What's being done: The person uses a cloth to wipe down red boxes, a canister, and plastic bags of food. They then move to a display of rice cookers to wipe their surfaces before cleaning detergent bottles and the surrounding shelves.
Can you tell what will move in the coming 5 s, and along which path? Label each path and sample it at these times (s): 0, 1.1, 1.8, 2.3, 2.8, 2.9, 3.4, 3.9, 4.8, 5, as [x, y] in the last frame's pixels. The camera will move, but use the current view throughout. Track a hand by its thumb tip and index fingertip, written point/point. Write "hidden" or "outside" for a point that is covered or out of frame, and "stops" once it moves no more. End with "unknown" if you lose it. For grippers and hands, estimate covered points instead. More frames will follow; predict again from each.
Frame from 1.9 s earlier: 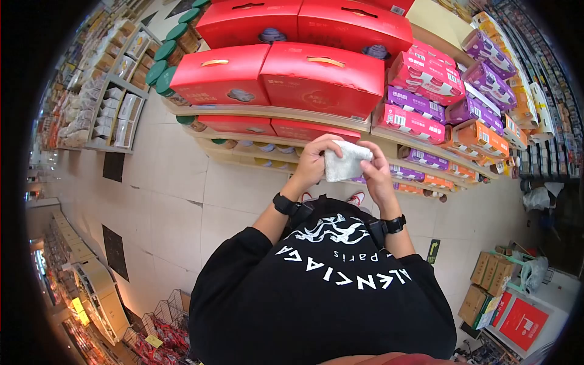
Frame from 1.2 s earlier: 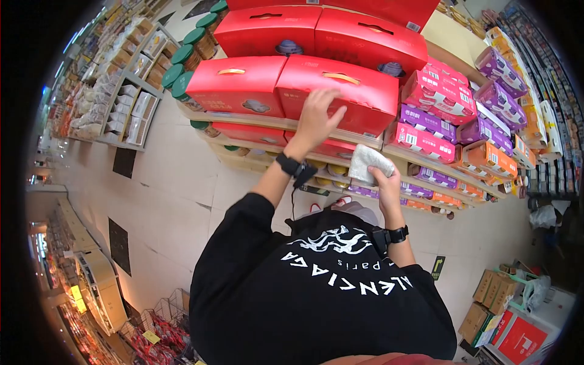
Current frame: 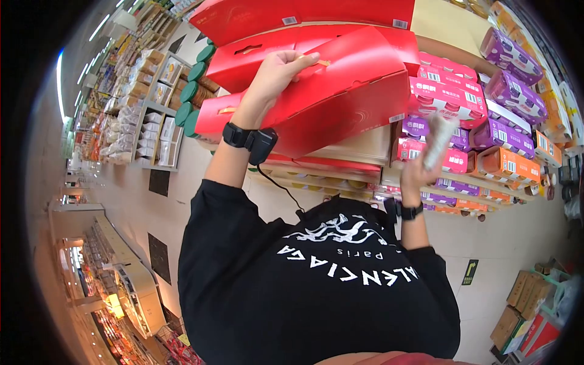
white cloth: [439, 141] [292, 170] hidden hidden hidden hidden hidden hidden [420, 134] [406, 137]
red gift box with gold handle: [330, 93] [293, 115] [310, 119] [319, 123] [312, 126] [314, 123] [323, 126] [327, 130] [327, 126] [319, 136]
left hand: [317, 58]/[315, 69] [288, 79]/[295, 78] [296, 90]/[297, 86] [306, 107]/[282, 89] [301, 102]/[278, 90] [300, 101]/[278, 91] [255, 135]/[257, 105] [259, 119]/[263, 100] [315, 161]/[303, 132] [316, 169]/[306, 141]
right hand: [424, 141]/[442, 129] [298, 180]/[289, 183] [342, 125]/[325, 118] [352, 135]/[333, 125] [350, 135]/[331, 126] [352, 133]/[330, 124] [368, 139]/[344, 131] [371, 147]/[346, 137] [419, 143]/[415, 133] [402, 149]/[399, 139]

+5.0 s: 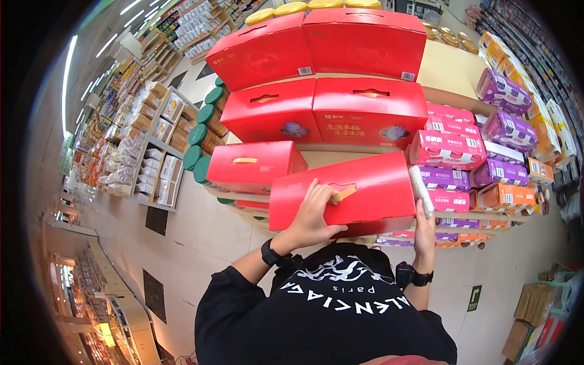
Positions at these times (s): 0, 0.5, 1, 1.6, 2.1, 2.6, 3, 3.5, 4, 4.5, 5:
white cloth: [421, 190] [413, 195] [373, 250] hidden hidden hidden hidden hidden [330, 203] [364, 168] [308, 256]
red gift box with gold handle: [345, 194] [337, 203] [343, 211] [359, 203] [364, 199] [359, 215] [355, 206] [343, 197] [332, 197] [317, 207] [303, 199]
left hand: [344, 226]/[337, 201] [337, 235]/[330, 211] [338, 248]/[335, 221] [310, 216]/[325, 201] [301, 183]/[301, 155] [312, 206]/[317, 202] [325, 163]/[326, 168] [341, 170]/[339, 175] [318, 179]/[316, 180] [304, 205]/[302, 194] [309, 198]/[307, 188]
right hand: [418, 202]/[413, 192] [412, 202]/[408, 194] [396, 222]/[383, 218] [387, 209]/[372, 200] [384, 188]/[382, 169] [386, 217]/[379, 197] [389, 210]/[373, 198] [393, 202]/[376, 190] [320, 218]/[327, 201] [355, 176]/[367, 156] [325, 253]/[305, 260]

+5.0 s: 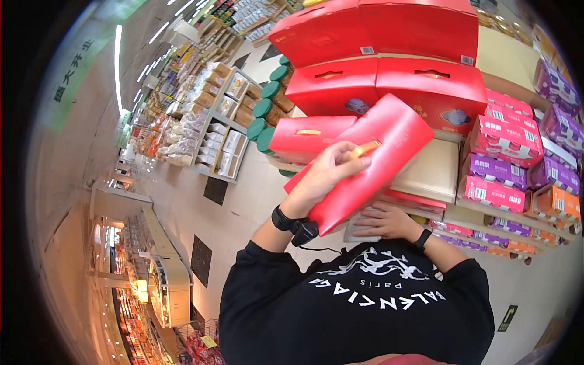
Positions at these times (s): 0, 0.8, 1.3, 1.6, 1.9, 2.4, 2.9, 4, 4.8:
white cloth: [360, 230] [421, 176] [416, 211] [419, 208] [430, 210] [424, 205] [420, 202] [446, 206] [349, 160]
red gift box with gold handle: [360, 164] [380, 166] [386, 154] [402, 151] [423, 155] [416, 143] [409, 148] [414, 144] [388, 137]
left hand: [366, 162]/[365, 154] [367, 151]/[368, 147] [385, 141]/[380, 141] [408, 134]/[395, 132] [432, 145]/[411, 142] [429, 127]/[410, 129] [419, 130]/[402, 134] [402, 132]/[397, 126] [284, 154]/[265, 142]
right hand: [377, 230]/[355, 233] [411, 184]/[421, 162] [418, 207]/[417, 199] [419, 196]/[423, 193] [434, 196]/[435, 195] [430, 186]/[426, 189] [424, 184]/[420, 188] [447, 199]/[450, 190] [345, 158]/[352, 156]

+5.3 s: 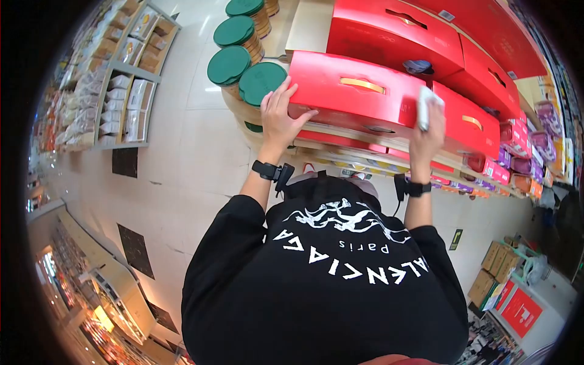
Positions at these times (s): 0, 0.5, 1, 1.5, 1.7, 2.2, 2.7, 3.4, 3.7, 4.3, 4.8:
white cloth: [426, 107] [350, 115] [348, 107] [364, 115] [410, 124] [378, 112] [408, 128] [357, 136] [429, 147] [318, 104] [416, 105]
left hand: [312, 112]/[296, 83] [313, 112]/[298, 85] [311, 113]/[298, 87] [308, 116]/[297, 87] [307, 118]/[295, 97] [308, 126]/[295, 108] [303, 121]/[298, 110] [304, 129]/[297, 111] [300, 127]/[291, 106] [301, 127]/[287, 104] [302, 126]/[281, 95]
right hand: [423, 117]/[429, 100] [360, 136]/[353, 113] [348, 125]/[353, 100] [365, 129]/[369, 108] [404, 131]/[413, 117] [375, 125]/[380, 105] [406, 135]/[411, 122] [358, 132]/[356, 132] [426, 144]/[428, 139] [322, 120]/[310, 99] [410, 118]/[417, 99]

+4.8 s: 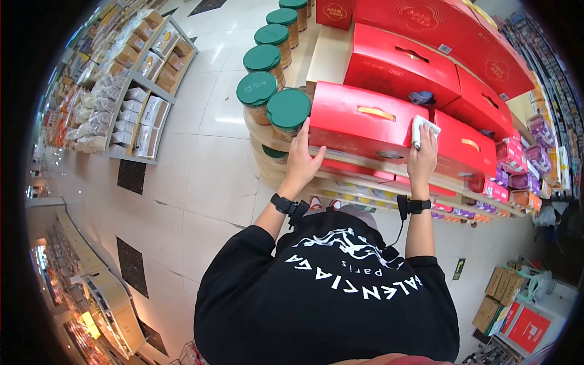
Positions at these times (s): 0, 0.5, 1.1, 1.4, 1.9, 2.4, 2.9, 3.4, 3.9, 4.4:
white cloth: [422, 130] [338, 93] [316, 122] [335, 125] [290, 141] [280, 150] [300, 180] [287, 188] [298, 176] [218, 155]
gold canister with green lid: [288, 112] [288, 112] [288, 112] [288, 112] [284, 107] [291, 113] [266, 119] [237, 147] [225, 123] [239, 127]
left hand: [324, 148]/[307, 118] [323, 156]/[306, 121] [303, 174]/[294, 154] [287, 145]/[279, 131] [272, 128]/[276, 97] [283, 133]/[301, 96] [262, 140]/[268, 100] [237, 184]/[206, 118] [198, 128]/[210, 100] [217, 142]/[235, 110]
right hand: [417, 142]/[422, 125] [338, 110]/[334, 91] [324, 125]/[321, 122] [338, 115]/[327, 111] [296, 127]/[292, 121] [281, 135]/[296, 121] [305, 158]/[308, 155] [290, 152]/[273, 167] [318, 140]/[295, 143] [224, 180]/[202, 154]

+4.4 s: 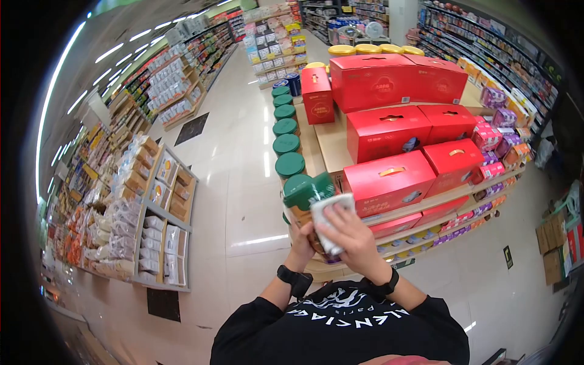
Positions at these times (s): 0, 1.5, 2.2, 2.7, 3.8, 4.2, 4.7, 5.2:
white cloth: [331, 220] [425, 225] [404, 221] hidden [357, 214] [381, 216] [397, 203] [370, 185]
gold canister with green lid: [315, 212] [385, 203] [368, 198] [383, 225] [354, 203] [343, 205] [358, 196] [331, 213]
left hand: [310, 223]/[306, 201] [367, 216]/[379, 203] [350, 227]/[359, 195] [365, 249]/[359, 201] [348, 240]/[341, 206] [329, 235]/[340, 208] [349, 232]/[337, 189] [323, 249]/[319, 208]
right hand: [337, 238]/[321, 221] [410, 244]/[424, 223] [403, 229]/[398, 214] [403, 226]/[388, 218] [357, 234]/[350, 214] [374, 215]/[368, 203] [392, 206]/[386, 196] [365, 199]/[361, 178]

